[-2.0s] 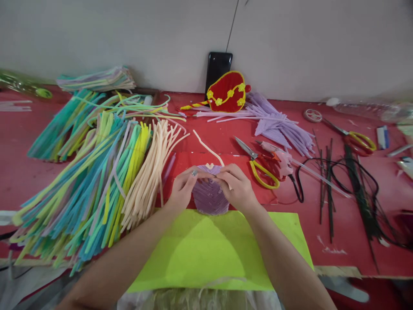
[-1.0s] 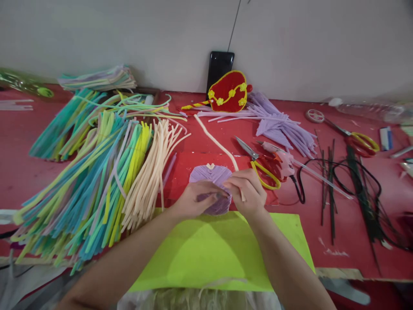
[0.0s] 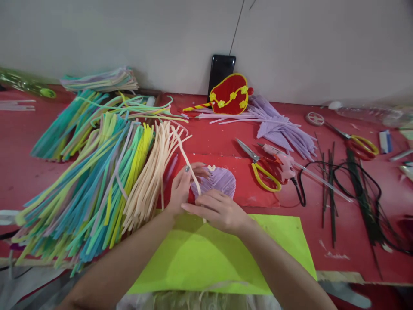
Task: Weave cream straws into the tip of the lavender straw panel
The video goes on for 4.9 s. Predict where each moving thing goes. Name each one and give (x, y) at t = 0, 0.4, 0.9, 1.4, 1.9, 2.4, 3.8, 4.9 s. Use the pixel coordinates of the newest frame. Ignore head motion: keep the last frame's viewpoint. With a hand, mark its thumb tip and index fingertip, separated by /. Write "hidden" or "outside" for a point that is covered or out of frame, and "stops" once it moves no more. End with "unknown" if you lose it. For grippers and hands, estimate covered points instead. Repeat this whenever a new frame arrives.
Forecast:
long cream pipe cleaner: (190, 169) (192, 171) (187, 170) (211, 187) (249, 164) (251, 163) (239, 157) (233, 155)
left hand: (192, 167)/(204, 167) (194, 166)/(197, 182) (186, 162)/(190, 174) (212, 187)/(205, 206) (202, 174)/(211, 169) (207, 176)/(205, 174) (213, 183)/(212, 182) (214, 186)/(215, 188)
right hand: (200, 209)/(183, 206) (209, 207)/(196, 204) (197, 246)/(202, 244) (215, 184)/(208, 182) (250, 160)/(240, 167) (250, 161)/(240, 165) (223, 170)/(222, 174) (224, 170)/(224, 177)

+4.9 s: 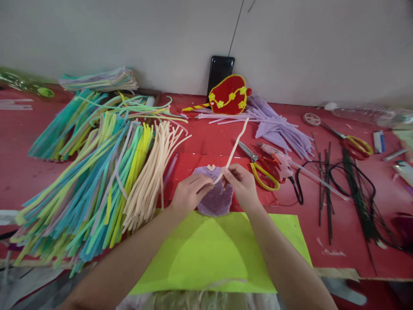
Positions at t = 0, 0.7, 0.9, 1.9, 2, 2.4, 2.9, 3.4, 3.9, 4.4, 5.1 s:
long cream pipe cleaner: (232, 154) (224, 155) (222, 155) (252, 154) (244, 154) (241, 151) (222, 152) (227, 150) (222, 150) stops
left hand: (213, 185)/(215, 187) (219, 194)/(223, 195) (218, 195)/(223, 197) (212, 178)/(211, 184) (213, 181)/(213, 187) (211, 181)/(212, 186) (210, 186)/(209, 170) (213, 192)/(213, 175) stops
right hand: (223, 169)/(224, 176) (221, 171)/(223, 179) (220, 173)/(222, 179) (217, 175)/(219, 176) (216, 175)/(218, 177) (225, 166)/(226, 168) (217, 159)/(225, 146) (219, 160)/(220, 161) (217, 162)/(218, 163) (217, 162)/(218, 164) (216, 161)/(217, 158)

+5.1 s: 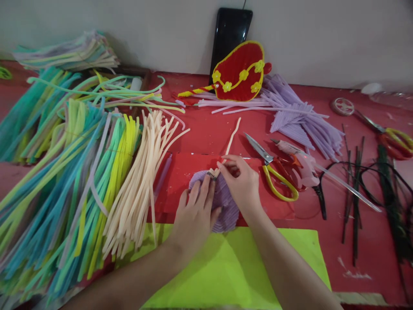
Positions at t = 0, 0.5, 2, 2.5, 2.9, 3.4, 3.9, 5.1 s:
long cream pipe cleaner: (228, 151) (216, 146) (216, 159) (218, 152) (222, 149) (227, 147) (226, 148) (248, 149)
left hand: (217, 203)/(212, 181) (212, 192)/(212, 185) (215, 202)/(220, 200) (216, 202)/(219, 200) (212, 198)/(216, 196) (214, 197)/(215, 196) (214, 199)/(219, 196) (205, 189)/(210, 172)
right hand: (220, 165)/(221, 160) (215, 175)/(225, 151) (215, 182)/(216, 192) (217, 182)/(218, 191) (218, 181)/(219, 185) (218, 179)/(218, 182) (216, 178)/(219, 183) (233, 163)/(233, 164)

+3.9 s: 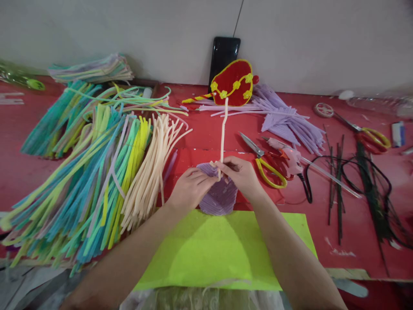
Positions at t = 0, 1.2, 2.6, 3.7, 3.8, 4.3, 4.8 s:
long cream pipe cleaner: (223, 140) (241, 141) (228, 145) stops
left hand: (214, 183)/(218, 181) (207, 174)/(210, 161) (220, 191)/(214, 172) (219, 192)/(215, 173) (218, 193)/(215, 173) (220, 192)/(214, 172) (220, 191)/(213, 170)
right hand: (216, 164)/(218, 170) (229, 153)/(230, 155) (223, 158)/(221, 159) (218, 162)/(217, 163) stops

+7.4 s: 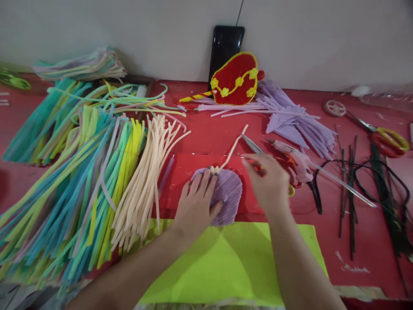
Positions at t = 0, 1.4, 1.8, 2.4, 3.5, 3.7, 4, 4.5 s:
long cream pipe cleaner: (231, 152) (231, 152) (231, 152) (231, 152) (233, 146) (231, 149) (235, 141) (272, 75)
pink hot glue gun: (299, 161) (311, 146) (308, 154) (306, 161) stops
scissors with yellow and red handles: (263, 152) (263, 152) (263, 152) (263, 152) (271, 166) (270, 165) (278, 158) (294, 187)
left hand: (218, 199)/(214, 177) (198, 180)/(200, 166) (205, 184)/(209, 170) (207, 180)/(207, 171) (207, 149)/(208, 147) (203, 146)/(205, 143) (201, 139)/(200, 135) (199, 116)/(188, 111)
right hand: (248, 162)/(242, 158) (302, 157)/(303, 161) unknown

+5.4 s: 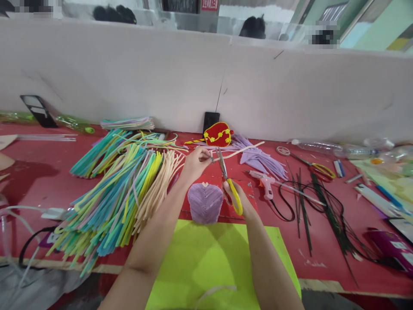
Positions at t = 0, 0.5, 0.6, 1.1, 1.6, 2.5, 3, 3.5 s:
short bent cream pipe cleaner piece: hidden hidden (210, 158) (210, 158) (212, 161) (227, 172) stops
scissors with yellow and red handles: (227, 181) (225, 179) (225, 179) (233, 177) (234, 181) (234, 186) stops
left hand: (211, 160)/(209, 157) (208, 161)/(208, 157) (208, 161)/(207, 157) (206, 159)/(205, 154) (209, 163)/(211, 156) (225, 176)/(225, 174) stops
right hand: (222, 182)/(225, 192) (221, 182)/(224, 190) (221, 182)/(224, 190) (234, 184)/(237, 182) (235, 185)/(239, 185) (232, 176)/(229, 179) (230, 175)/(229, 178) (228, 176)/(227, 182)

